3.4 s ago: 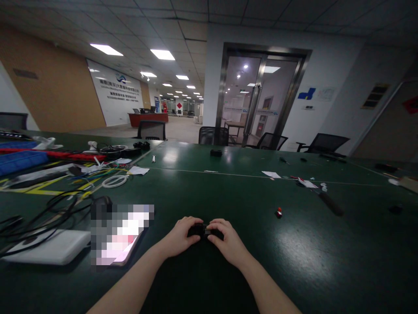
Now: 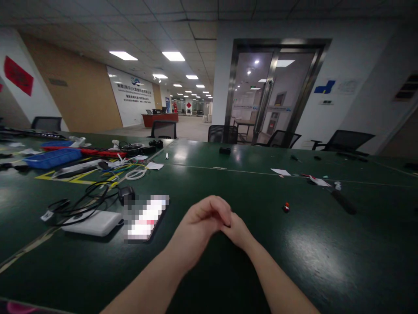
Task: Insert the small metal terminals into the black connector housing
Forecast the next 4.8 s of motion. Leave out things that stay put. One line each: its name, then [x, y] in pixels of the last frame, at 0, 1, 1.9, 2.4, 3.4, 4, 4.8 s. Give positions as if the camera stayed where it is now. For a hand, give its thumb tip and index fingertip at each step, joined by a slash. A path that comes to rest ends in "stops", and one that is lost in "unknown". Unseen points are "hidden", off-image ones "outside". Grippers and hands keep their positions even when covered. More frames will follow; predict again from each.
small metal terminal piece: hidden [216, 219] [216, 219] [217, 219] [229, 205] [236, 202] [236, 201]
left hand: [207, 233]/[213, 230] [209, 225]/[212, 210] [209, 224]/[212, 211] [209, 224]/[213, 214] [209, 225]/[212, 214] [209, 224]/[212, 214] [208, 224]/[212, 211]

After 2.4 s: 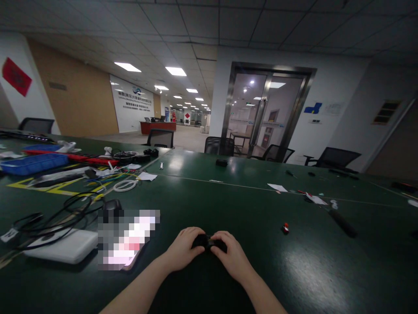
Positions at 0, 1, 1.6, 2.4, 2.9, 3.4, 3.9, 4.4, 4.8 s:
small metal terminal piece: [211, 243] [225, 226] [232, 223] [232, 222] [230, 223] [220, 229] [210, 243] stops
right hand: [215, 248]/[211, 241] [227, 231]/[226, 221] [235, 226]/[235, 219] [234, 227]/[234, 221] [233, 226]/[232, 220] [223, 234]/[222, 225] [213, 249]/[210, 241] [214, 250]/[209, 242] [216, 251]/[213, 232]

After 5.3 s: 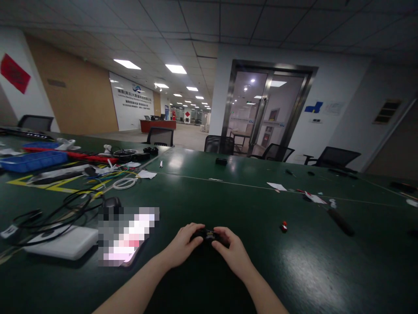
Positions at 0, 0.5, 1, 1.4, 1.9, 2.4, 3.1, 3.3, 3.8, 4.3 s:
small metal terminal piece: [210, 235] [209, 233] [208, 233] [208, 235] [209, 238] [212, 233] [223, 224] [226, 222] [231, 222] [234, 220]
right hand: [215, 243]/[213, 230] [214, 240]/[213, 229] [213, 240]/[212, 231] [212, 242]/[210, 230] [212, 242]/[209, 238] [215, 236]/[213, 230] [224, 228]/[224, 220] [228, 227]/[227, 219] [234, 224]/[233, 218] [237, 223]/[235, 217]

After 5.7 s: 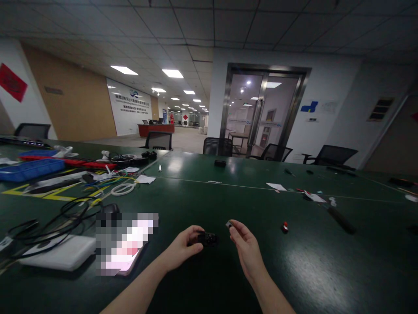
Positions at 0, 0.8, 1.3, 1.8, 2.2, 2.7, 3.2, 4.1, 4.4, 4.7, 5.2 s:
small metal terminal piece: [229, 224] [209, 245] [210, 243] [211, 244] [209, 245] [209, 243] [209, 245] [210, 244] [213, 239] [221, 231] [228, 224]
right hand: [231, 228]/[230, 221] [212, 251]/[209, 243] [214, 252]/[211, 236] [217, 252]/[213, 238] [216, 252]/[213, 238] [215, 253]/[212, 241] [214, 253]/[210, 242] [214, 250]/[211, 244] [217, 243]/[214, 236] [222, 237]/[220, 227] [231, 228]/[229, 221]

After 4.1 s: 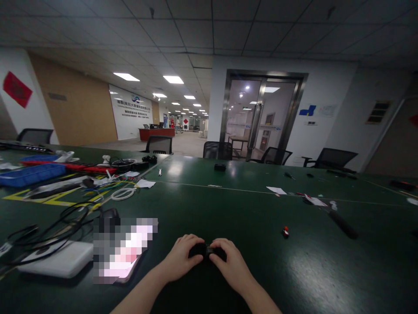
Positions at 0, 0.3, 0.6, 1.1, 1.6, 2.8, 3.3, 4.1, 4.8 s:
small metal terminal piece: [210, 249] [213, 245] [220, 236] [228, 229] [233, 227] [227, 230] [209, 251] stops
right hand: [214, 256]/[210, 250] [216, 249]/[213, 241] [222, 242]/[220, 232] [231, 233]/[229, 226] [235, 230]/[234, 223] [228, 235]/[227, 227] [212, 255]/[208, 248] [216, 261]/[212, 244] [216, 258]/[212, 245]

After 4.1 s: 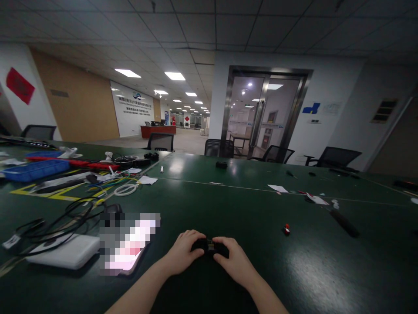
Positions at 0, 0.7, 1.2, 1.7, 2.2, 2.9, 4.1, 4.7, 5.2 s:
small metal terminal piece: [211, 247] [211, 246] [210, 242] [212, 237] [211, 238] [210, 239] [211, 243] [215, 238] [226, 229]
left hand: [202, 252]/[208, 239] [203, 254]/[207, 236] [203, 250]/[205, 241] [205, 245]/[207, 231] [205, 246]/[208, 238] stops
right hand: [218, 256]/[214, 240] [218, 252]/[214, 240] [218, 248]/[213, 240] [218, 242]/[214, 236] [215, 243]/[212, 236] [216, 245]/[211, 237] [215, 248]/[211, 240] [218, 240]/[215, 234] [228, 232]/[227, 225]

